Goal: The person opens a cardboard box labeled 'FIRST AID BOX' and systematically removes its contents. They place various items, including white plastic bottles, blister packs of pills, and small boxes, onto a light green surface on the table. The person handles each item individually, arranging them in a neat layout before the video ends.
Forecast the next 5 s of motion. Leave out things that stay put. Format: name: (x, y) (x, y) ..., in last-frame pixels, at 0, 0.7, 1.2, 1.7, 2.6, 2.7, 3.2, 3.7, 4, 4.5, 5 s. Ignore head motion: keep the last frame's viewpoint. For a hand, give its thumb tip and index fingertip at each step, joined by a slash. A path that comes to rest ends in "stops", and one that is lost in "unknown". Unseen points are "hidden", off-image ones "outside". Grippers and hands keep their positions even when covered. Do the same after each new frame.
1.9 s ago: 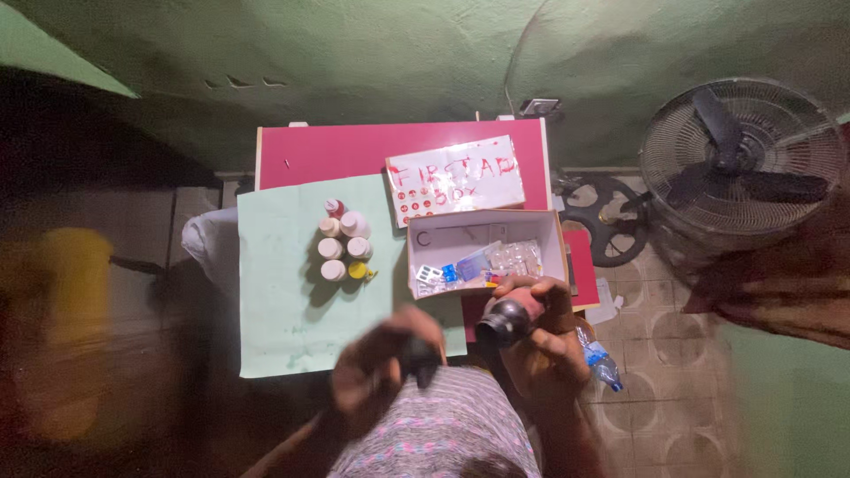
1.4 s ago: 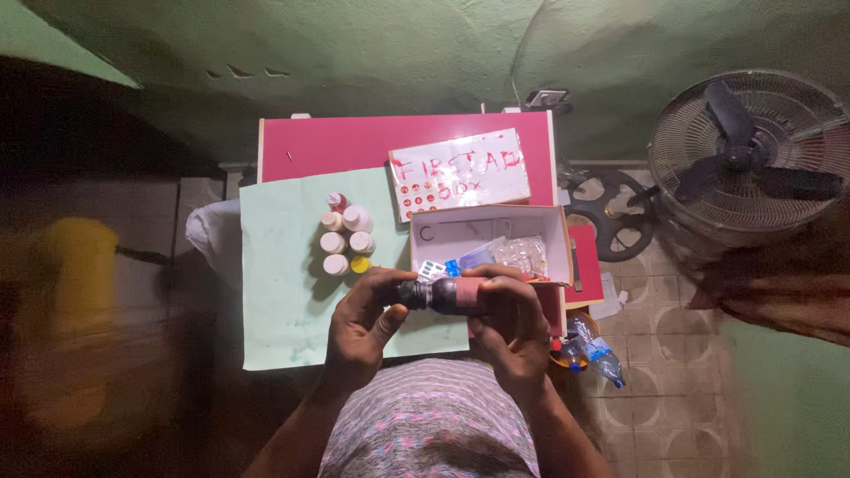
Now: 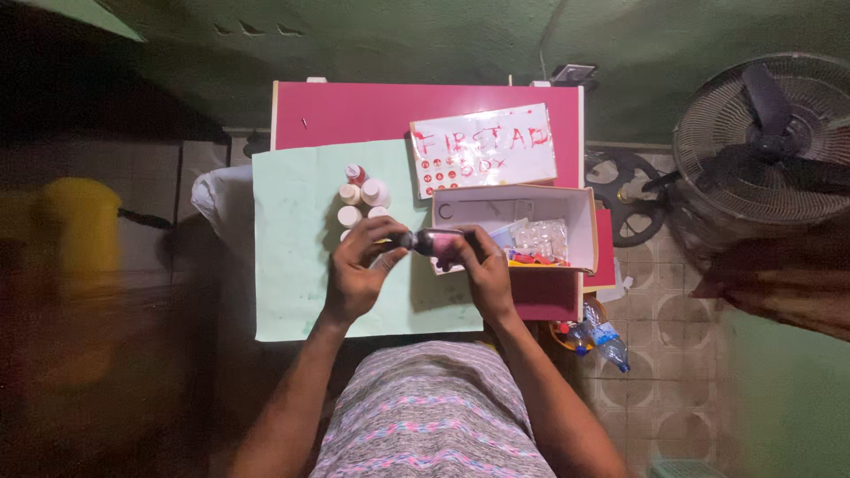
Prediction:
dark bottle with pink label: (440, 244) (432, 254) (390, 167) (370, 176) stops
black bottle cap: (408, 240) (409, 254) (369, 168) stops
small blue packet: (501, 239) (501, 239) (501, 239) (501, 239) (501, 239) (501, 239) (503, 240) (493, 239) (475, 239) (428, 247) (410, 244)
narrow white medicine packet: hidden hidden hidden hidden hidden hidden hidden hidden (484, 237) (413, 252) (365, 250)
left hand: (404, 252)/(403, 231) (408, 265)/(405, 249) (379, 179)/(376, 161) (373, 170)/(371, 156) (434, 259)/(415, 226) (435, 261)/(417, 229) (448, 265)/(426, 238) (475, 252)/(468, 226) (453, 247)/(448, 234) (412, 260)/(409, 255) (362, 262)/(361, 244)
right hand: (455, 239)/(445, 238) (449, 243)/(435, 249) (465, 258)/(459, 251) (517, 268)/(514, 257) (496, 245)/(494, 217) (502, 248)/(494, 222) (502, 242)/(497, 226) (491, 248)/(486, 229) (479, 248)/(481, 225) (434, 258)/(437, 236) (419, 259)/(429, 251)

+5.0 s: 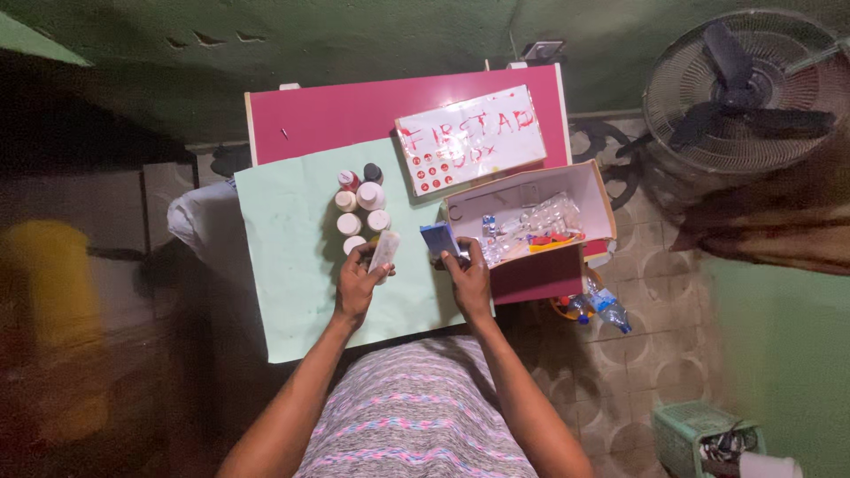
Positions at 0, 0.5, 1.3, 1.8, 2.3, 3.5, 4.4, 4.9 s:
small blue packet: (438, 240) (418, 253) (411, 245) stops
narrow white medicine packet: (384, 252) (374, 265) (387, 264) (403, 258) (410, 234) (402, 214) stops
left hand: (384, 265)/(379, 247) (374, 270)/(374, 261) (390, 270)/(387, 264) (403, 263)/(397, 249) (401, 255)/(393, 233) (456, 261)/(440, 241) (460, 256)/(444, 240) (491, 250)/(481, 234)
right hand: (444, 254)/(451, 244) (419, 265)/(427, 259) (419, 258)/(427, 243) (423, 263)/(412, 264) (412, 244)/(418, 238) (556, 180)/(559, 180) (502, 256)/(502, 248) (546, 195)/(548, 186)

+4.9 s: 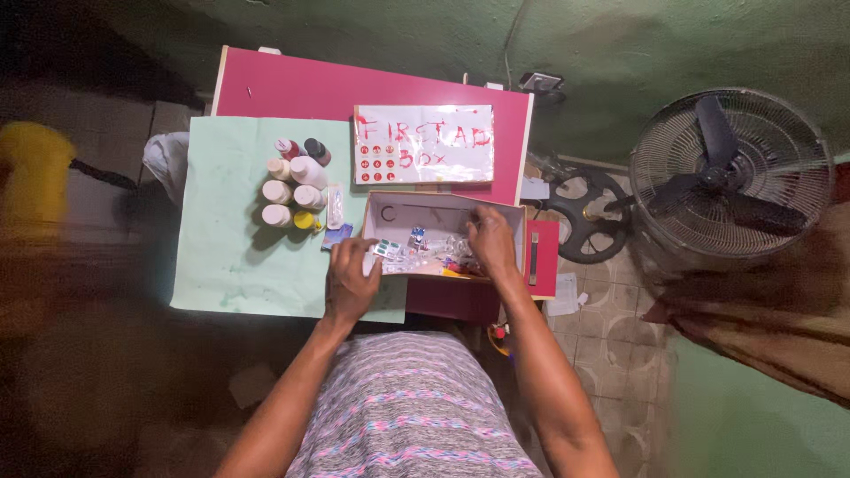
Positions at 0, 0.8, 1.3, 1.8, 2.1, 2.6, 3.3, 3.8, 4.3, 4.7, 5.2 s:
small silver and pink blister strip: hidden hidden (413, 226) (345, 220) (334, 220) (305, 229) (320, 235) (323, 232) stops
small green and silver blister pack: (386, 248) (386, 248) (386, 248) (386, 248) (386, 248) (386, 248) (386, 248) (386, 248) (386, 248) (380, 248) (372, 232)
left hand: (380, 261)/(374, 243) (403, 291)/(405, 281) (366, 267)/(368, 258) (362, 241)/(360, 222) (356, 240)/(356, 226) (330, 239)/(329, 226) (333, 252)/(331, 247) (326, 252)/(320, 244) (329, 260)/(327, 252) (338, 257)/(339, 249) (344, 245)/(347, 237)
right hand: (469, 224)/(473, 216) (447, 240)/(440, 235) (430, 227)/(432, 222) (380, 234)/(381, 227) (370, 234)/(373, 229) (373, 237)/(378, 231) (411, 232)/(418, 229) (389, 241)/(398, 232) (398, 238)/(398, 236) (393, 251)/(394, 242) (379, 240)/(395, 235)

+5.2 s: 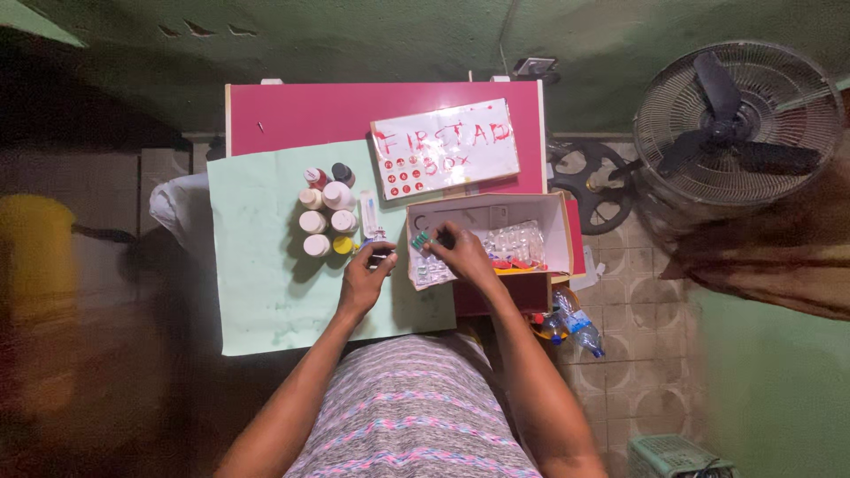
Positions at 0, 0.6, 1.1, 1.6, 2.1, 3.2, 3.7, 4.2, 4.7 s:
small green and silver blister pack: (421, 240) (377, 246) (361, 250) (365, 250) (362, 249) (366, 260) stops
grey foil blister pack: (432, 268) (432, 268) (432, 268) (432, 268) (429, 267) (437, 233) (379, 221) (314, 236) (337, 239)
narrow foil blister strip with green end: hidden hidden hidden hidden hidden (445, 227) (423, 225) (365, 218) hidden
left hand: (394, 258)/(393, 249) (372, 259)/(376, 258) (362, 262)/(364, 263) (365, 267)/(361, 257) (376, 272)/(370, 258) (417, 255)/(413, 239) (382, 246)/(380, 242) (323, 257)/(325, 253) (339, 261)/(341, 255)
right hand: (426, 246)/(438, 239) (411, 245)/(418, 234) (438, 240)/(447, 232) (440, 257)/(440, 248) (442, 251)/(443, 248) (455, 241)/(455, 230) (430, 230)/(435, 225) (367, 228)/(380, 220) (365, 231)/(370, 231)

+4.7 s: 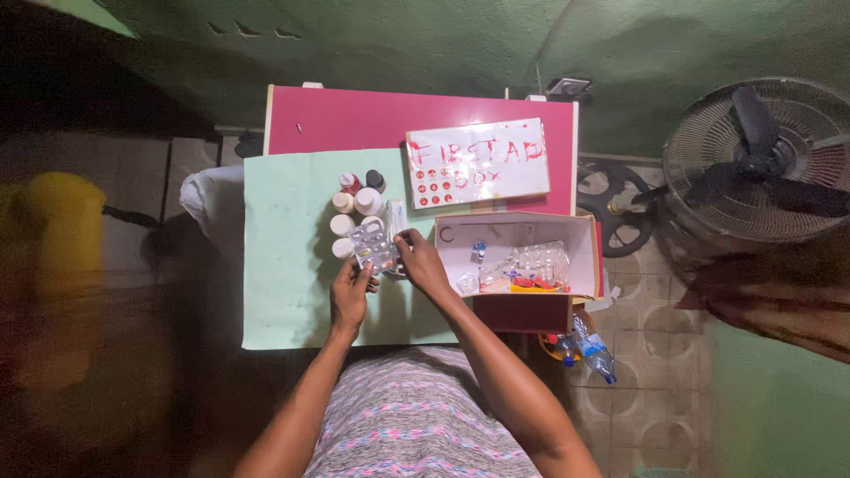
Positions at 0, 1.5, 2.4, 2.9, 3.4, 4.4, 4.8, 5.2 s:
grey foil blister pack: (375, 247) (401, 240) stops
large silver blister pack: (541, 262) (541, 262) (545, 246) (515, 254) (487, 254) (313, 207) (313, 202) (323, 203)
left hand: (370, 267)/(372, 262) (411, 278)/(410, 266) (475, 279)/(472, 268) (494, 277)/(490, 269) (467, 276)/(464, 267) (301, 234)/(297, 224) (299, 223)/(297, 216) (302, 223)/(289, 211)
right hand: (398, 240)/(402, 240) (463, 244)/(466, 240) (556, 246)/(564, 237) (527, 244)/(533, 238) (504, 242)/(500, 237) (440, 261)/(443, 256) (439, 267)/(444, 262) (497, 254)/(501, 248)

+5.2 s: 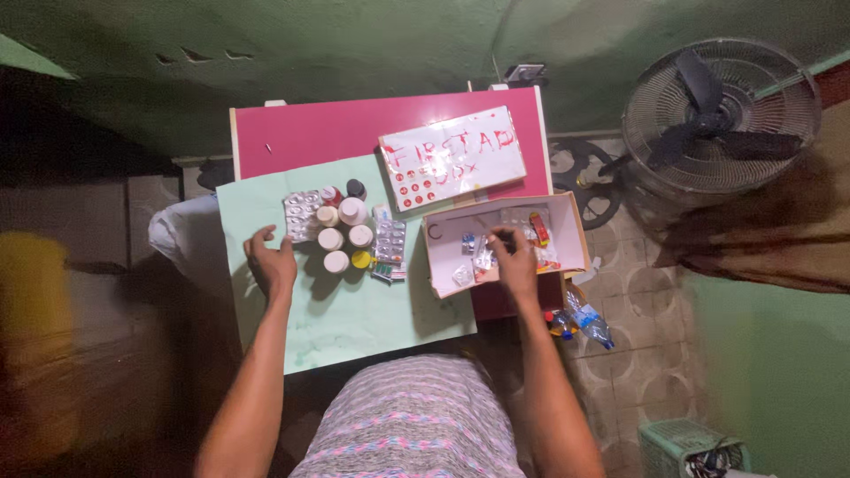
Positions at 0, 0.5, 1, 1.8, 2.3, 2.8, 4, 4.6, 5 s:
large silver blister pack: (517, 223) (517, 223) (519, 221) (523, 218) (498, 232) (406, 223) (305, 219) stops
blister strip of dark red pills: hidden hidden hidden hidden hidden (483, 247) (409, 260) (386, 249) (398, 243)
left hand: (288, 241)/(273, 230) (428, 257)/(425, 245) (478, 284)/(478, 274) (490, 273)/(489, 265) (489, 249)/(480, 236) (393, 240)/(389, 230) (370, 258)/(366, 251) (377, 290)/(375, 279) (454, 278)/(453, 268)
right hand: (491, 238)/(493, 232) (481, 241)/(485, 226) (482, 237)/(495, 220) (534, 227)/(531, 215) (512, 233)/(503, 221) (477, 249)/(472, 225) (407, 253)/(410, 240) (383, 249)/(385, 227) (510, 223)/(517, 213)

